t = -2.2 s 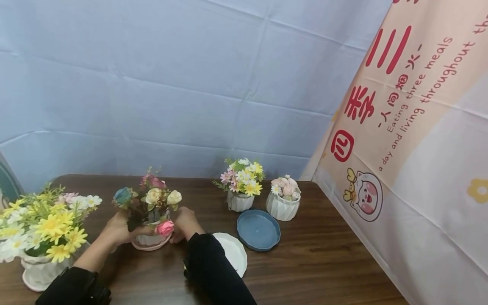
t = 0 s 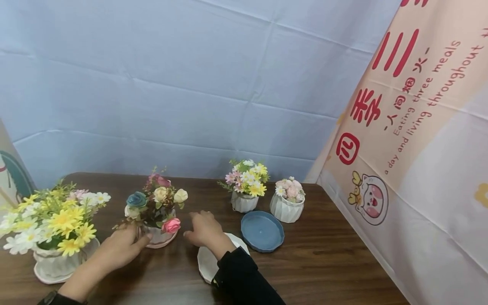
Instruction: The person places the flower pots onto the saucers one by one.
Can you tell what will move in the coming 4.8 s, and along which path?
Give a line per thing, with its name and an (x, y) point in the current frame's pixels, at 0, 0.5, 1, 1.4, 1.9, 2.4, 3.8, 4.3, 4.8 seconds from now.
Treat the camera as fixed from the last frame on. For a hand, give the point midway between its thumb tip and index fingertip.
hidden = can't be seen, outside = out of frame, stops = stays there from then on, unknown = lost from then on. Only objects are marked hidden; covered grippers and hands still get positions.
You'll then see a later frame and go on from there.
left hand: (154, 231) (156, 237) (160, 244) (172, 251) (185, 252) (196, 250) (216, 238) stops
right hand: (193, 224) (203, 222) (208, 222) (215, 224) unknown

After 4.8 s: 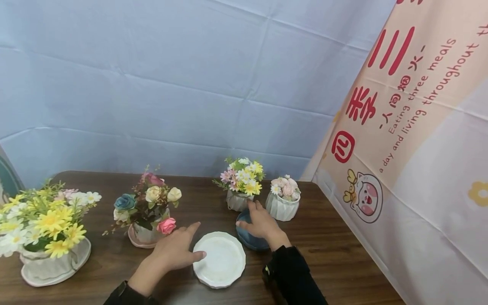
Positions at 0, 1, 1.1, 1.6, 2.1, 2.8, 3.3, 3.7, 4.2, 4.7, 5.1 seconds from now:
white saucer: (219, 259) (219, 259) (219, 259) (219, 259) (219, 259) (220, 260) (219, 260) (219, 261) (217, 257) (213, 241) (204, 231)
left hand: (209, 237) (205, 239) (205, 240) (203, 243) (201, 246) (198, 255) (199, 254) (199, 254) (198, 250) (194, 240) (187, 236)
right hand: (248, 210) (250, 208) (249, 208) (248, 196) (247, 191) (247, 193) (249, 197) stops

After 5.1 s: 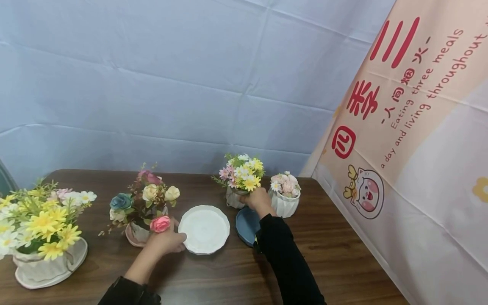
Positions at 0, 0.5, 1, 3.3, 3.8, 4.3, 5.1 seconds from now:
small white pot of yellow, pink and white daisies: (240, 186) (240, 186) (240, 186) (242, 185) (241, 181) (232, 184) (216, 194)
right hand: (249, 195) (249, 196) (249, 197) (248, 188) (246, 184) (238, 187) (222, 197)

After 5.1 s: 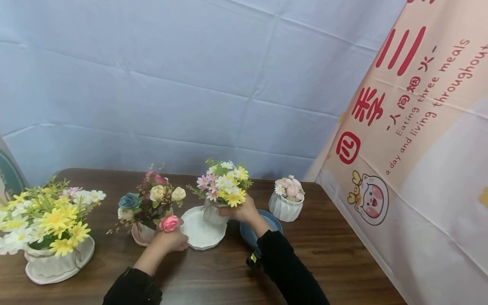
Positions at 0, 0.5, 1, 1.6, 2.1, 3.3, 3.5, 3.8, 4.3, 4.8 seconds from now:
small white pot of yellow, pink and white daisies: (221, 197) (211, 201) (206, 205) (203, 210) stops
right hand: (226, 200) (219, 204) (213, 208) (211, 213) (211, 213) (218, 218) (223, 223) (227, 226) (232, 229) (241, 229)

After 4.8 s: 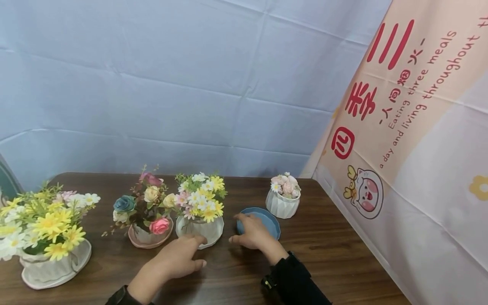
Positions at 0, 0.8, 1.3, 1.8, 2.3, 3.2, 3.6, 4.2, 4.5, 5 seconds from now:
left hand: (213, 253) (232, 247) (239, 245) (245, 241) (248, 238) (246, 234) stops
right hand: (237, 227) (255, 223) (265, 219) (276, 216) (283, 215) (297, 203) (296, 201) (294, 198) stops

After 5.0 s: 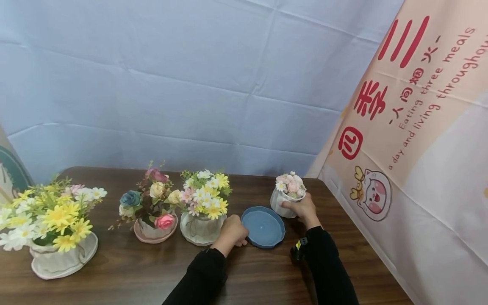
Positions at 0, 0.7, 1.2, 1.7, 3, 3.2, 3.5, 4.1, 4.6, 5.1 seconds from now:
white ribbed pot of pale pink flowers: (288, 196) (288, 196) (288, 196) (290, 194) (287, 196) (283, 197) (276, 200) (269, 207) (268, 211) hidden
right hand: (298, 198) (299, 198) (297, 198) (298, 195) (295, 197) (293, 199) (288, 201) (280, 208) (280, 212) unknown

